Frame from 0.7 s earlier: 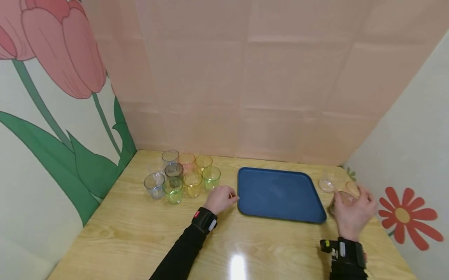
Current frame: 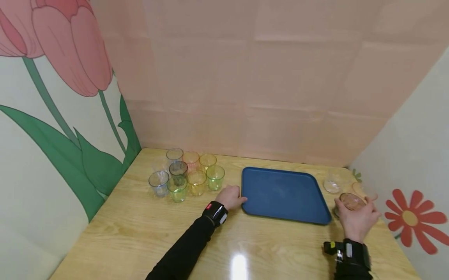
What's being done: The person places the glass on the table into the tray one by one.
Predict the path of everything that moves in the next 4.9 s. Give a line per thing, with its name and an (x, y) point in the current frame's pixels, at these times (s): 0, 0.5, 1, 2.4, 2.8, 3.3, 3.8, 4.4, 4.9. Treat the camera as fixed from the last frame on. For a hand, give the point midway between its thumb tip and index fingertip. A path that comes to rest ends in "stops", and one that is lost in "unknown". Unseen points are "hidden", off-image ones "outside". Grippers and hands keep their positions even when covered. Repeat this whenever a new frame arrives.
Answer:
dark smoky glass: (348, 205) (349, 204) (346, 198) (311, 176) (308, 176) (307, 176) (305, 174) (308, 174) (309, 174)
right hand: (365, 199) (364, 202) (360, 193) (319, 171) (318, 170) (318, 171) (316, 169) (319, 170) (321, 169)

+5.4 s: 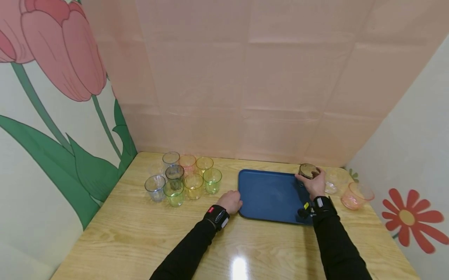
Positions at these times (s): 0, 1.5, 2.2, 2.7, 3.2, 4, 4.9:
pink glass: (356, 196) (356, 196) (356, 196) (356, 196) (356, 196) (356, 199) (342, 189)
right hand: (319, 170) (328, 171) (352, 171) (369, 177) (372, 187) (370, 190) (353, 181)

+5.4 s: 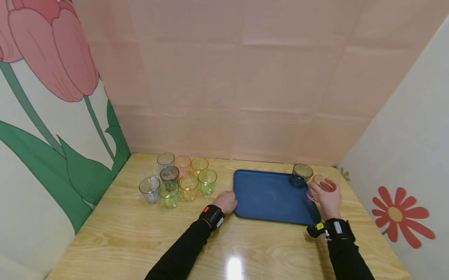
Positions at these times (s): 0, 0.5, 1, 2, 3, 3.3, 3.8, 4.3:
pink glass: (321, 189) (312, 189) (309, 191) stops
right hand: (330, 180) (322, 180) (319, 181) (317, 184) (324, 180) (328, 179) (338, 178) (348, 177)

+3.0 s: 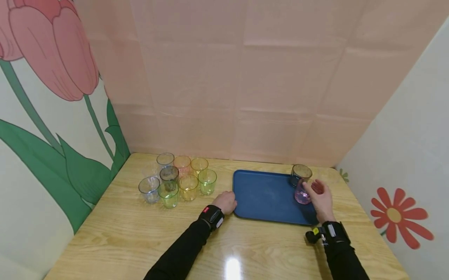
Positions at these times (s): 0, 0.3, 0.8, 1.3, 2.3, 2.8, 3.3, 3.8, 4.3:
clear glass: (324, 181) (324, 181) (324, 181) (324, 181) (324, 181) (324, 181) (324, 182) (326, 182) (333, 184)
right hand: (323, 181) (328, 180) (337, 179) (347, 178) (349, 175) (342, 176) (341, 176) (341, 178) (347, 178)

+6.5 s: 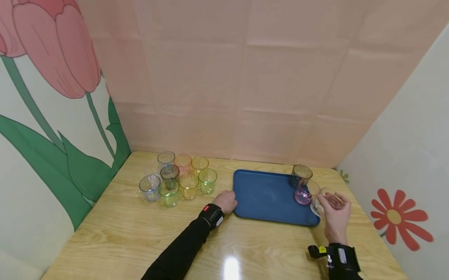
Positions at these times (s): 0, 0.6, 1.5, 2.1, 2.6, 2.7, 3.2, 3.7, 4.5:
clear glass: (326, 202) (322, 207) (318, 211) (314, 211) stops
right hand: (339, 195) (336, 199) (328, 201) (326, 203) (325, 204) (325, 204) (331, 202) (341, 205) (326, 209)

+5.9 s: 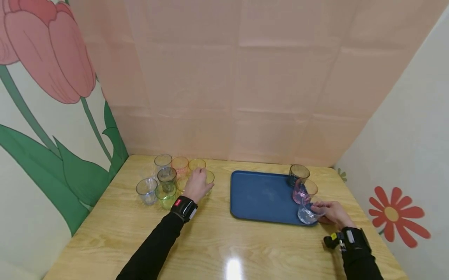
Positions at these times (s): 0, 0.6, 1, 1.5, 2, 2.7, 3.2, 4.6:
light green glass: (208, 181) (214, 183) (217, 183) (229, 177) (243, 174) (262, 176) (268, 179) (280, 175)
left hand: (221, 178) (226, 180) (228, 181) (242, 174) (255, 172) (274, 174) (281, 176) (290, 172)

